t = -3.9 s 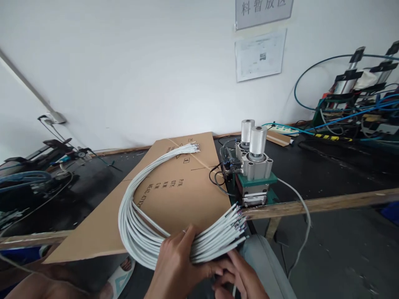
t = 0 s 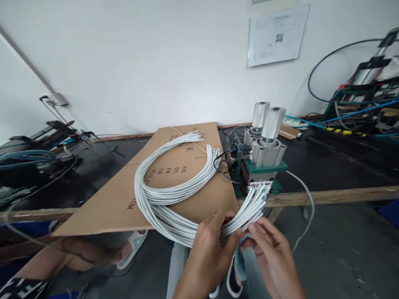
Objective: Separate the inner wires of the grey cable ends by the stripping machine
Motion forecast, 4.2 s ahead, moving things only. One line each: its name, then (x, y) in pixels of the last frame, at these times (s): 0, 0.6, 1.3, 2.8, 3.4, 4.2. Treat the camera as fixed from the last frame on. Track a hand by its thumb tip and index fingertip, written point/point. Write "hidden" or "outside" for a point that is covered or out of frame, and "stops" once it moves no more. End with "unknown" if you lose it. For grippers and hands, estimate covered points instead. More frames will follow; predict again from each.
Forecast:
bundle of grey cables: (167, 224) (163, 220) (153, 236) (176, 223) (169, 225) (174, 212)
grey machine cord: (312, 203) (312, 203) (312, 203) (312, 203) (312, 203) (294, 205)
left hand: (238, 228)/(240, 222) (233, 231)/(236, 223) (236, 238)/(222, 245) (237, 233)/(236, 222) (232, 248)/(237, 225) (226, 227)/(227, 221)
right hand: (248, 222)/(243, 222) (249, 226)/(243, 221) (253, 238)/(251, 229) (278, 277)/(272, 272) (227, 248)/(217, 246) (284, 258)/(285, 267)

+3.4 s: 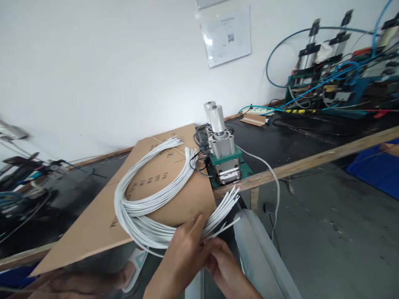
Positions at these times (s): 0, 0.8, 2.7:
bundle of grey cables: (145, 233) (147, 220) (149, 216)
grey machine cord: (277, 184) (272, 186) (282, 194)
left hand: (210, 238)/(212, 216) (203, 221)/(203, 215) (206, 221)/(203, 214)
right hand: (206, 240)/(201, 240) (270, 235)/(272, 243) (319, 220)/(307, 222)

